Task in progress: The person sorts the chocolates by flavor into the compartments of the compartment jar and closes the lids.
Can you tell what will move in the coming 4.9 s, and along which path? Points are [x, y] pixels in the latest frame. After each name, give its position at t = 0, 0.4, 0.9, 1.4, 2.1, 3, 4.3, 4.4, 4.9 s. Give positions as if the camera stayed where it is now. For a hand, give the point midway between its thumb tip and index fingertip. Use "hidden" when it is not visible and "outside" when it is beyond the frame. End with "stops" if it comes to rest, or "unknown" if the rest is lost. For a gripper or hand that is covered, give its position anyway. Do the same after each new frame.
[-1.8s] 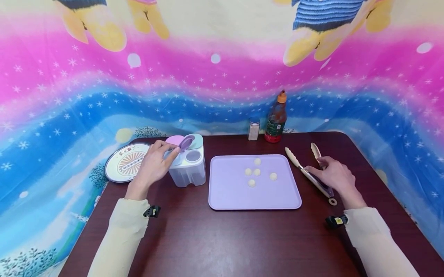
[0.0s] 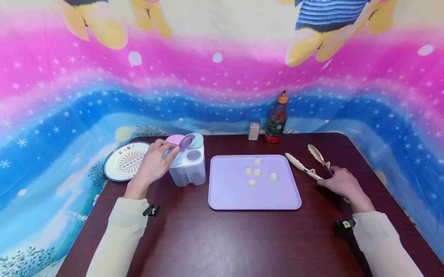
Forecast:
cream-tipped metal tongs: [319, 170] [320, 168] [319, 165] [307, 162] [288, 164] [284, 168] [264, 158] [260, 157] [241, 155]
round white chocolate: [257, 162] [257, 162] [257, 162] [257, 162] [257, 162] [258, 161] [236, 148] [232, 147] [212, 146]
right hand: [328, 174] [326, 170] [326, 169] [313, 166] [297, 169] [292, 172] [272, 163] [269, 162] [251, 161]

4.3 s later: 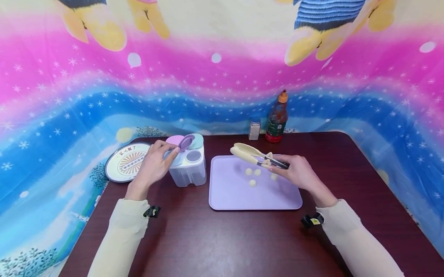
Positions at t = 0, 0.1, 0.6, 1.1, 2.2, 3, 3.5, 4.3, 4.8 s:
cream-tipped metal tongs: [264, 158] [259, 157] [240, 156] [226, 157] [242, 156] [264, 164] [269, 172] stops
round white chocolate: [236, 148] [232, 147] [212, 146] [197, 149] [202, 178] stops
right hand: [272, 163] [269, 162] [250, 161] [236, 161] [251, 160] [274, 168] [279, 175] stops

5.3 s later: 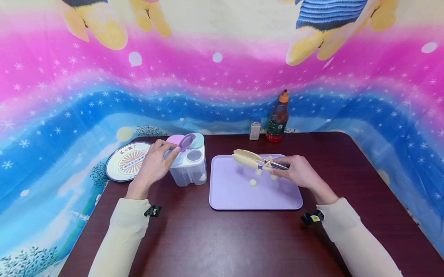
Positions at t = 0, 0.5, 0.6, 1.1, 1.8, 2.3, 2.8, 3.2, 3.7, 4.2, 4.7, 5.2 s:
cream-tipped metal tongs: [264, 162] [244, 152] [239, 152] [223, 153] [222, 155] [243, 153] [265, 155] [276, 163] [280, 171] [280, 175] [281, 174] [271, 166]
round white chocolate: [237, 155] [217, 144] [211, 143] [195, 145] [199, 174] stops
round white chocolate: [258, 172] [258, 172] [258, 172] [258, 172] [258, 172] [258, 172] [258, 172] [258, 172] [258, 172] [257, 171] [256, 169] [246, 159]
right hand: [273, 167] [255, 158] [250, 157] [234, 157] [233, 159] [253, 158] [274, 161] [288, 167] [292, 175] [291, 178] [291, 177] [281, 171]

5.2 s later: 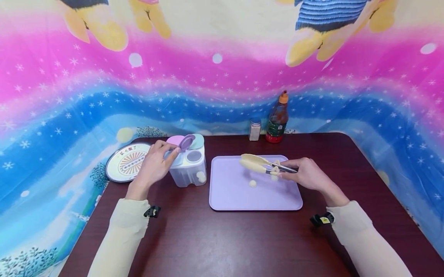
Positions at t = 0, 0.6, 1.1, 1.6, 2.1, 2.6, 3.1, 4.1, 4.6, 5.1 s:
cream-tipped metal tongs: [271, 166] [248, 158] [231, 155] [221, 156] [221, 155] [236, 154] [260, 157] [292, 169] [298, 176] [298, 179]
round white chocolate: [246, 160] [220, 151] [202, 148] [194, 150] [196, 171] stops
right hand: [281, 171] [258, 162] [241, 160] [232, 160] [231, 160] [246, 159] [270, 162] [303, 174] [309, 180] [309, 184]

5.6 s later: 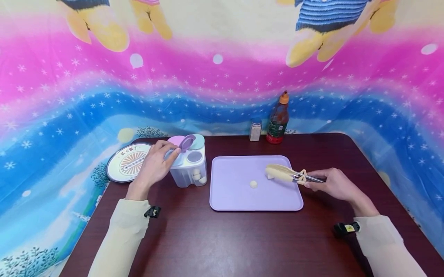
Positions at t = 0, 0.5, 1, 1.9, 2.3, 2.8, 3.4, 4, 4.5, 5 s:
cream-tipped metal tongs: [297, 176] [294, 176] [307, 179] [306, 182] [300, 178] [285, 171] [262, 163] [239, 158] [223, 157] [219, 157]
round white chocolate: [271, 175] [282, 182] [282, 182] [280, 178] [273, 173] [259, 165] [234, 155] [210, 150] [196, 150] [192, 151]
right hand: [307, 182] [305, 181] [318, 183] [318, 187] [311, 183] [295, 177] [272, 169] [248, 164] [234, 162] [228, 161]

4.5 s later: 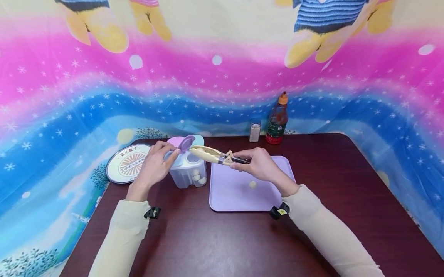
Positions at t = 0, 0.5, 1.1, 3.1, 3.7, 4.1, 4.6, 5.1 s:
cream-tipped metal tongs: [223, 157] [219, 157] [223, 158] [278, 184] [278, 185] [276, 182] [266, 172] [250, 163]
round white chocolate: [195, 151] [191, 152] [198, 177] stops
round white chocolate: [253, 185] [253, 185] [253, 185] [253, 185] [253, 183] [250, 180] [238, 168] [223, 158]
right hand: [233, 162] [228, 162] [234, 162] [289, 187] [289, 188] [287, 185] [276, 176] [262, 169]

